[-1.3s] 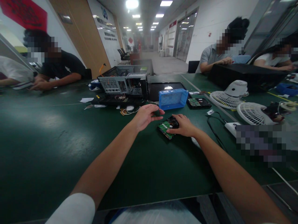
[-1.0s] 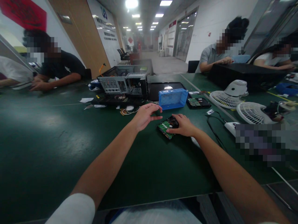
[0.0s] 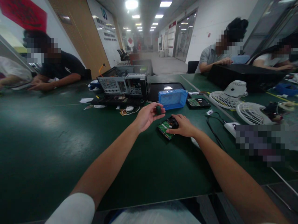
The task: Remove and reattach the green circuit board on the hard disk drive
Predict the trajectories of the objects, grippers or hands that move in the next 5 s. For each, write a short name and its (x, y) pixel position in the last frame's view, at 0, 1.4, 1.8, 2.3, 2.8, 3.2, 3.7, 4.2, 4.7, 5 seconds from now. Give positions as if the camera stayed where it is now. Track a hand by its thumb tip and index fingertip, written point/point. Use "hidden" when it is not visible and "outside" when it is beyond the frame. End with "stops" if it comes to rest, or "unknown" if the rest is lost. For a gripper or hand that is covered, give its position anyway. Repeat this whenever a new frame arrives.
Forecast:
left hand: (157, 103)/(162, 106) (159, 108)/(161, 109) (157, 107)/(159, 108) (158, 106)/(157, 108) (160, 106)/(161, 107) (159, 106)/(160, 107) (157, 106)/(160, 105) (158, 105)/(159, 107) (162, 107)/(161, 107) (158, 105)/(158, 107)

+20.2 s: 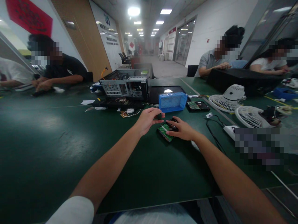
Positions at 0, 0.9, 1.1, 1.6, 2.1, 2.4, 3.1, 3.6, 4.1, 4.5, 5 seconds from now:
left hand: (162, 110)/(162, 111) (161, 109)/(162, 110) (161, 109)/(163, 110) (158, 108)/(160, 109) (156, 107)/(161, 110) (160, 108)/(163, 110) (160, 109)/(161, 110) (162, 109)/(164, 110) (161, 110)/(164, 112) (164, 109)/(165, 112) (160, 109)/(161, 110)

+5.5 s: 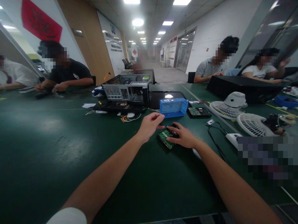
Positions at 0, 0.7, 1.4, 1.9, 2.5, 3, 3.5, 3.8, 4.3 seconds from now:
small screwdriver with dark green handle: (162, 123) (160, 122) (159, 123) (160, 124) (161, 122) (157, 120) (159, 118) (144, 112) (134, 129)
left hand: (164, 115)/(165, 117) (162, 114)/(164, 115) (162, 115)/(163, 115) (163, 116)/(164, 116) (163, 115)/(164, 115) (164, 118)/(167, 114) (162, 122)/(165, 111) (146, 112)/(151, 105) (134, 127)/(134, 128)

